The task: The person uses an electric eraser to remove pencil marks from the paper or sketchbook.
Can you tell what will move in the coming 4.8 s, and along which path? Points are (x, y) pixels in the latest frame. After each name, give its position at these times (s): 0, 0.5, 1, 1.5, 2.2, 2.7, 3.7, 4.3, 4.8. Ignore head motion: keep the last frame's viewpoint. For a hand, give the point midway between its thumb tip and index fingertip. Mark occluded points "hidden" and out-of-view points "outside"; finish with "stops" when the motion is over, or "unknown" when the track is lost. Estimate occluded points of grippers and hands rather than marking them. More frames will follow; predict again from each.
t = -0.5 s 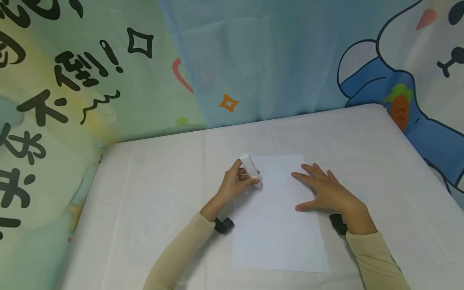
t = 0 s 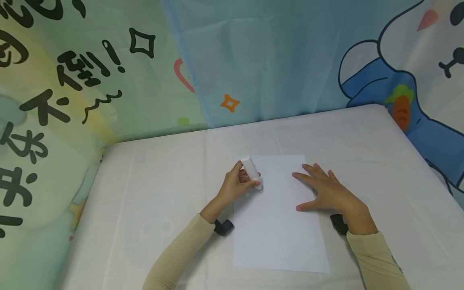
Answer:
white electric eraser: (252, 172) (253, 172) (253, 170) (252, 170) (252, 167) (251, 165) (251, 160) (249, 156) (248, 153)

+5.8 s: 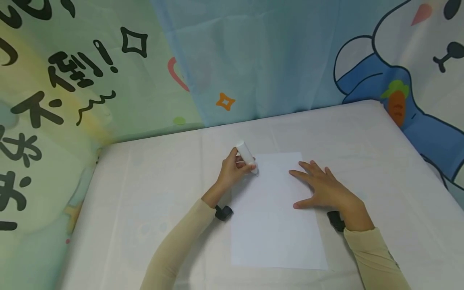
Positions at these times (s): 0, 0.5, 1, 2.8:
white electric eraser: (246, 156) (248, 161) (248, 165) (250, 167)
left hand: (265, 158) (266, 163) (266, 166) (267, 168)

